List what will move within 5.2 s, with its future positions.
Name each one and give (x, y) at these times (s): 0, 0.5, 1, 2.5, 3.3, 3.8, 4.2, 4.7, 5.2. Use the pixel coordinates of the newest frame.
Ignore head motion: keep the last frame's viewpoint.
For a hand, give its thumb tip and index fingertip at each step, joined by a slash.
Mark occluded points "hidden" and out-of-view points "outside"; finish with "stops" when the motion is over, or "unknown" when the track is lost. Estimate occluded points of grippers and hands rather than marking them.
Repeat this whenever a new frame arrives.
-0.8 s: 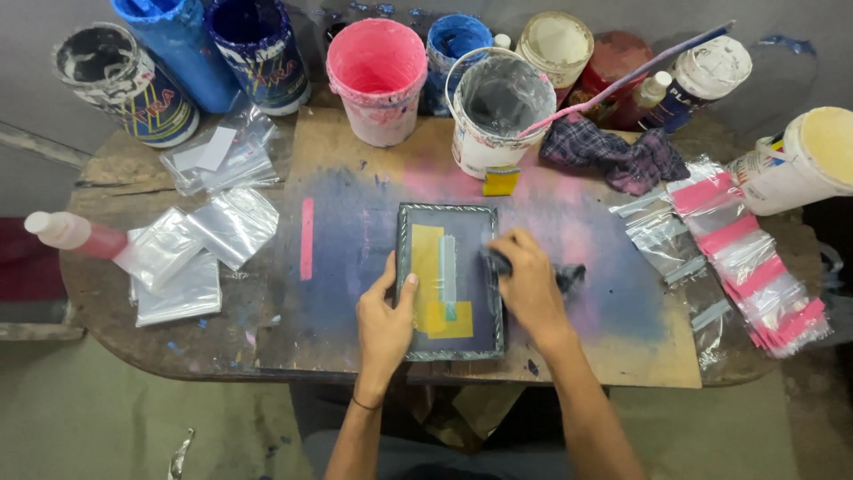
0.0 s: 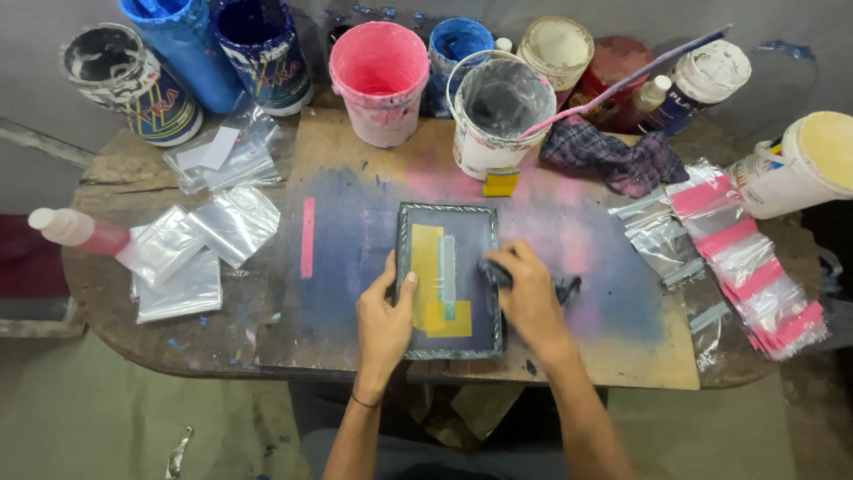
small black screen-printing frame: (449, 281) (451, 281) (447, 281) (449, 280) (450, 281) (450, 280) (449, 281) (453, 283) (489, 326)
small dark plaid rag: (528, 280) (528, 263) (533, 333) (525, 246) (533, 310) (527, 291) (526, 297) (525, 308) (591, 257)
left hand: (417, 277)/(397, 256) (420, 277)/(399, 256) (412, 277)/(387, 252) (412, 278)/(397, 254) (414, 276)/(399, 253) (415, 277)/(398, 254) (414, 277)/(399, 254) (399, 278)/(396, 250) (488, 386)/(510, 370)
right hand: (499, 284)/(481, 264) (502, 256)/(486, 240) (508, 332)/(487, 306) (491, 227)/(491, 217) (497, 298)/(491, 285) (498, 292)/(485, 265) (499, 291)/(487, 267) (509, 290)/(512, 280) (597, 253)/(601, 222)

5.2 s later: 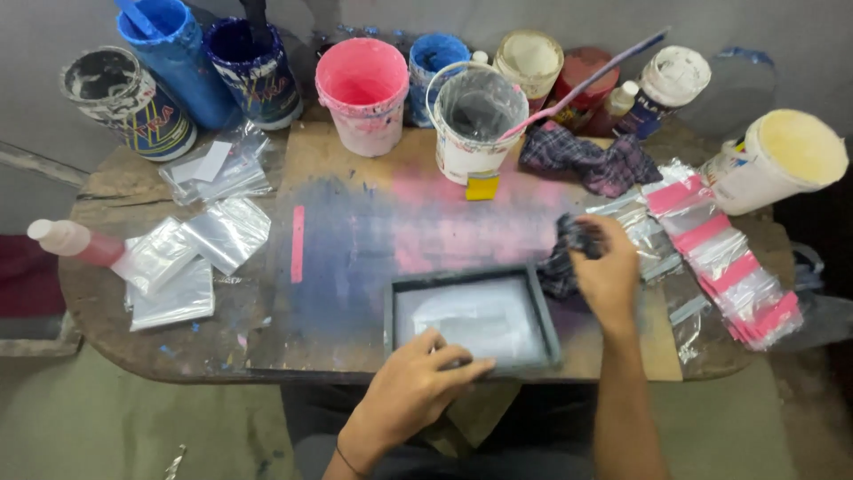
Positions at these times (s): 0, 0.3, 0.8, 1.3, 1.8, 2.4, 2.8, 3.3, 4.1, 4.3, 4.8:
small black screen-printing frame: (472, 321) (467, 328) (469, 332) (460, 331) (468, 345) stops
small dark plaid rag: (569, 253) (524, 233) (554, 236) (427, 235) (440, 255) (428, 236) (548, 264) (510, 238) (467, 255) (472, 255) (479, 244)
left hand: (470, 377)/(491, 360) (461, 381)/(486, 372) (464, 398)/(477, 371) (464, 393)/(461, 358) (360, 256)/(358, 236) (409, 290)/(403, 263) (411, 295)/(414, 279) (429, 272)/(432, 264) (456, 247)/(435, 239) (463, 250)/(440, 243) (437, 230)/(438, 198)
right hand: (574, 249)/(577, 219) (515, 243)/(488, 221) (550, 236)/(520, 213) (415, 236)/(384, 229) (419, 258)/(399, 260) (415, 247)/(391, 247) (543, 270)/(517, 264) (487, 240)/(471, 234) (455, 243)/(445, 233) (459, 244)/(449, 235) (474, 227)/(458, 213)

